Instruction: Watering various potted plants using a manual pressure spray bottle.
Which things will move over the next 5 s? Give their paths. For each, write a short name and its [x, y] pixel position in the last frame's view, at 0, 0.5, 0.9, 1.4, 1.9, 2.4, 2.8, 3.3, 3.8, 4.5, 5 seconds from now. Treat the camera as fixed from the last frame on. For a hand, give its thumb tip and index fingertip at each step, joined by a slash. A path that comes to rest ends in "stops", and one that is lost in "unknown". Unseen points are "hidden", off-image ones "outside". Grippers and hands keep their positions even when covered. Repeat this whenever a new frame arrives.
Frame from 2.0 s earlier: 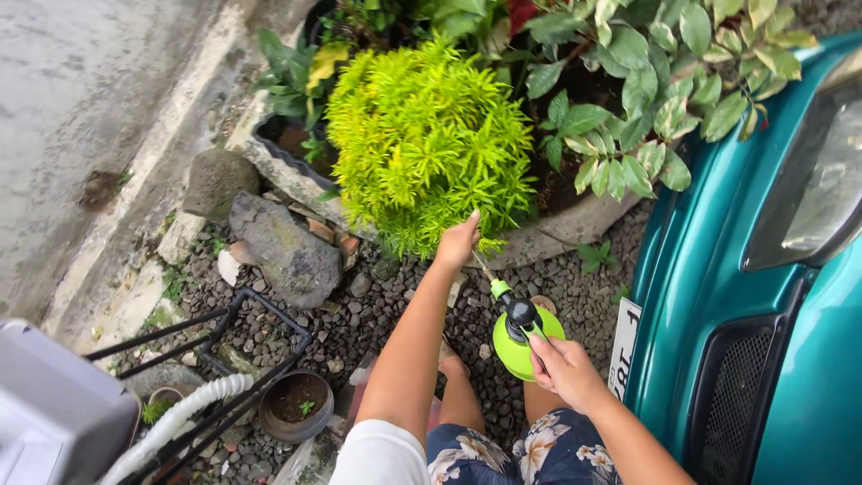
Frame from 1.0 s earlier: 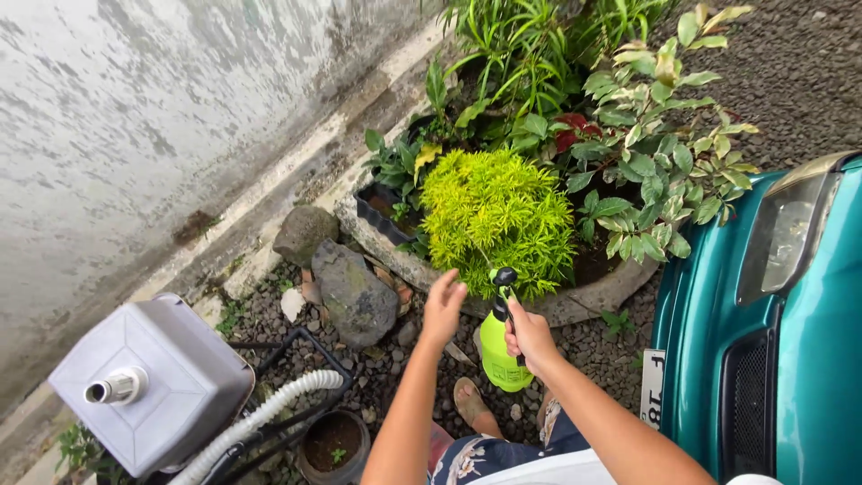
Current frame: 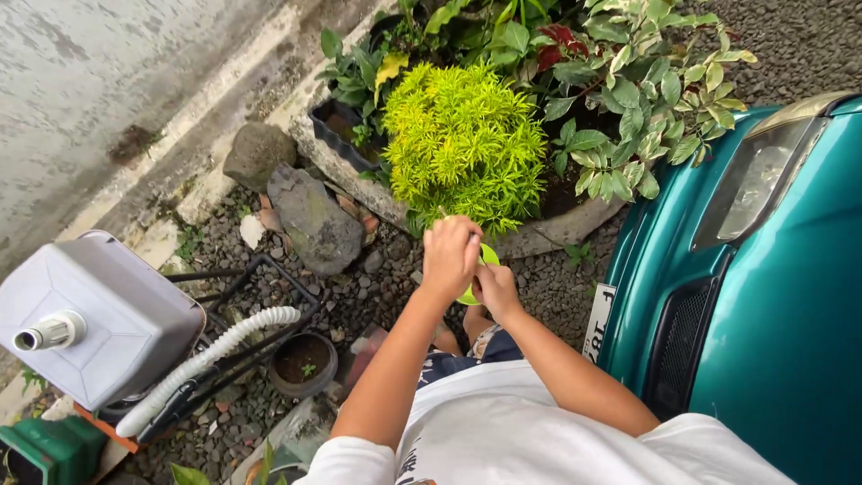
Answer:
lime-green pressure spray bottle: [477, 271] [494, 236] [488, 265] [426, 221] [367, 218] [361, 210] [390, 237] [393, 248] [399, 234] [411, 225] [413, 220]
left hand: [477, 239]/[477, 233] [491, 208]/[486, 204] [501, 213]/[496, 206] [422, 217]/[416, 207] [369, 216]/[360, 209] [363, 211]/[355, 203] [393, 236]/[386, 228] [395, 250]/[387, 242] [379, 256]/[377, 256] [371, 236]/[369, 233] [356, 216]/[354, 212]
right hand: [477, 265]/[477, 285] [488, 255]/[487, 273] [502, 237]/[494, 256] [432, 181]/[427, 204] [370, 184]/[367, 206] [363, 176]/[362, 199] [382, 196]/[382, 216] [379, 216]/[383, 237] [391, 207]/[394, 225] [392, 203]/[406, 217] [396, 205]/[410, 217]

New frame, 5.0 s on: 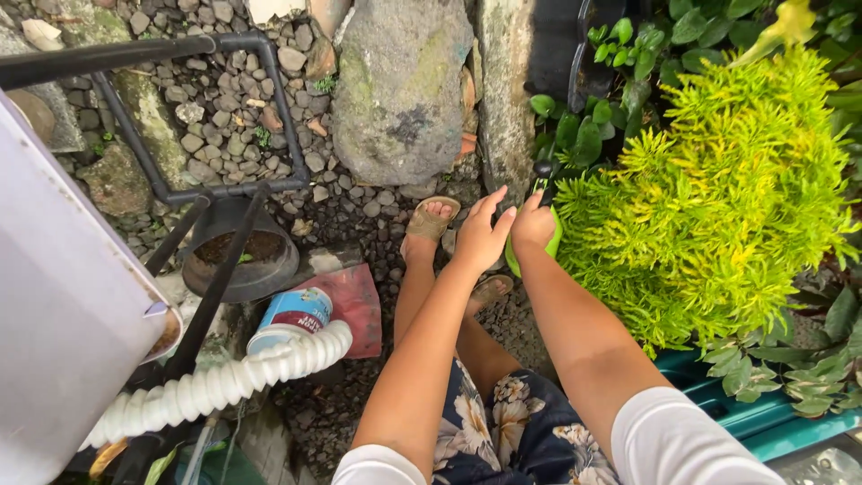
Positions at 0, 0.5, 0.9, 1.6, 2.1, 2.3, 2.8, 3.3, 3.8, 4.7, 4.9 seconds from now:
lime-green pressure spray bottle: [539, 229] [545, 231] [555, 244] [584, 338] [561, 375] [541, 392] [557, 388] [525, 328] [526, 317] [561, 306] [615, 337]
left hand: [512, 211]/[505, 186] [550, 213]/[550, 175] [568, 226]/[569, 190] [628, 367]/[615, 365] [601, 425]/[583, 428] [630, 482]/outside [604, 430]/[581, 425] [517, 303]/[517, 277] [517, 291]/[513, 271] [543, 292]/[543, 265] [522, 287]/[511, 259]
right hand: [539, 191]/[532, 213] [510, 208]/[526, 203] [523, 216]/[522, 229] [567, 345]/[553, 353] [541, 382]/[533, 384] [573, 375]/[537, 371] [530, 381]/[512, 384] [553, 311]/[532, 328] [540, 282]/[520, 303] [581, 282]/[547, 296] [692, 321]/[650, 336]

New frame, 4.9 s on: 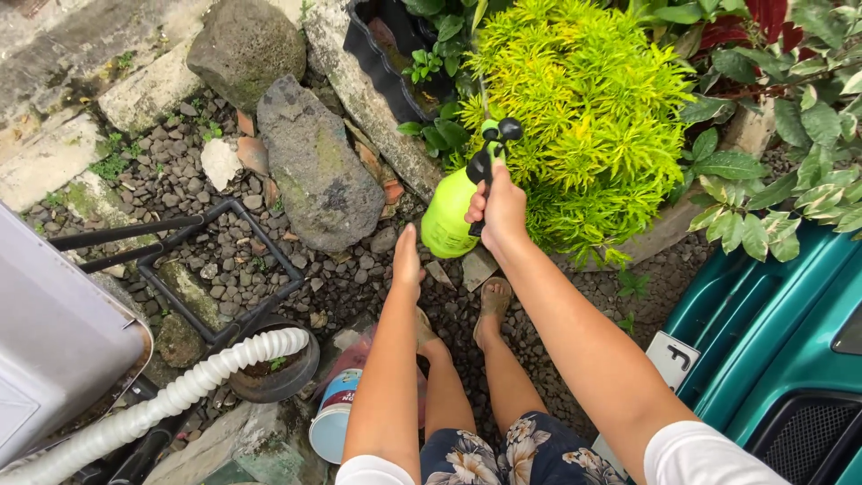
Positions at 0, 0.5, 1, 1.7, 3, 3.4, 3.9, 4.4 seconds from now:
lime-green pressure spray bottle: [462, 205] [542, 187] [653, 168] [738, 218] [476, 139] [509, 167] [616, 154] [679, 205]
left hand: [412, 223]/[410, 216] [448, 190]/[471, 185] [545, 181]/[549, 173] [579, 223]/[607, 202] [381, 176]/[440, 165] [422, 181]/[480, 183] [511, 129]/[555, 157] [567, 170]/[613, 204]
right hand: [501, 160]/[485, 189] [644, 170]/[613, 196] [808, 137]/[773, 171] outside [588, 9]/[561, 54] [628, 75]/[604, 107] [805, 126]/[766, 144] outside/[842, 202]

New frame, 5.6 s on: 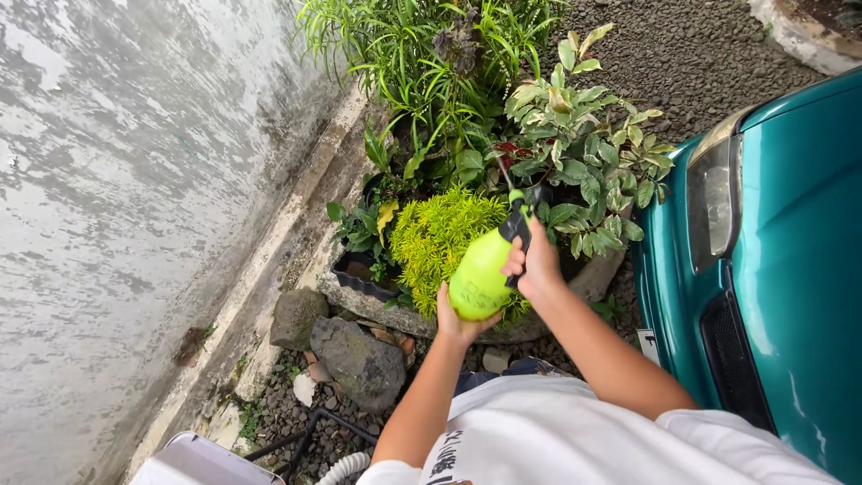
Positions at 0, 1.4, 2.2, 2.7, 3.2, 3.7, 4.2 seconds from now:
lime-green pressure spray bottle: [489, 267] [454, 126] [475, 248] [522, 305] [581, 308] [545, 361] outside
left hand: [442, 284]/[477, 275] [342, 282]/[361, 277] [379, 269]/[396, 269] [525, 269]/[512, 266] [579, 272]/[568, 275] [535, 320]/[531, 329] outside
right hand: [536, 217]/[521, 244] [461, 66]/[457, 91] [469, 202]/[471, 222] [523, 296]/[529, 314] [578, 313]/[592, 329] [542, 332]/[558, 344] [477, 467]/[502, 471]

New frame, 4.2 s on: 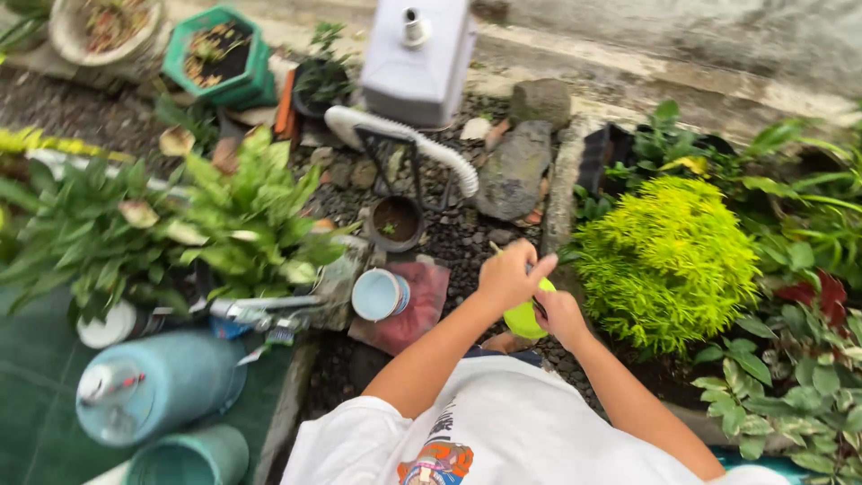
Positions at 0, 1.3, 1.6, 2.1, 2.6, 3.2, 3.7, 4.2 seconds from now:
lime-green pressure spray bottle: [528, 309] [381, 299] [371, 301] [431, 322] [426, 324] [384, 306] [369, 247] [363, 164]
left hand: [549, 261]/[530, 262] [370, 299]/[408, 294] [352, 302]/[386, 286] [409, 323]/[446, 312] [400, 326]/[429, 309] [364, 303]/[393, 290] [347, 263]/[375, 246] [346, 132]/[335, 133]
right hand: [539, 290]/[540, 314] [361, 256]/[364, 283] [361, 268]/[365, 299] [424, 277]/[427, 305] [423, 285]/[425, 314] [383, 264]/[381, 293] [366, 189]/[364, 218] [367, 175]/[368, 195]

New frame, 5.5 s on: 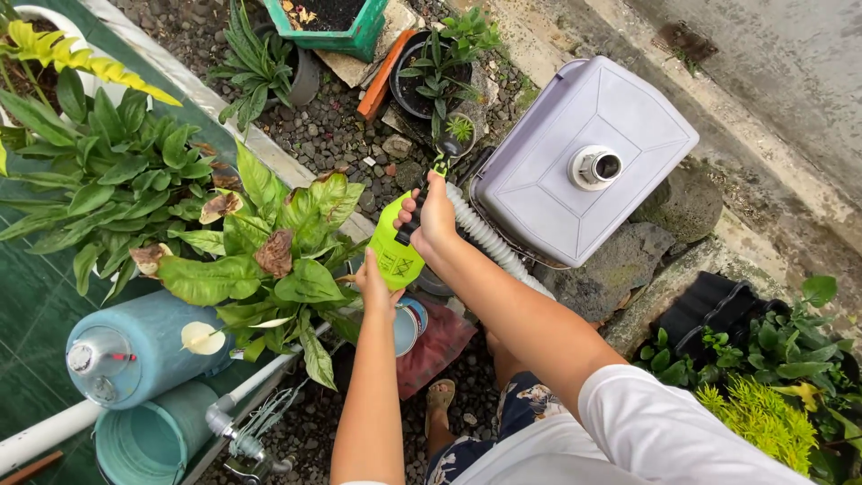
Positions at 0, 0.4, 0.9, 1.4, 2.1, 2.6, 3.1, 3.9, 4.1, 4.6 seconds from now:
lime-green pressure spray bottle: [400, 236] [388, 236] [386, 235] [386, 246] [391, 270] [411, 332] outside outside outside outside
left hand: [367, 249]/[376, 251] [352, 245]/[342, 262] [350, 246]/[340, 259] [346, 252]/[340, 263] [352, 282]/[340, 292] [378, 345]/[387, 334] outside outside outside outside
right hand: [432, 169]/[417, 192] [439, 169]/[422, 187] [436, 174]/[420, 192] [439, 182]/[420, 199] [444, 202]/[429, 224] [446, 317]/[433, 357] outside outside outside outside

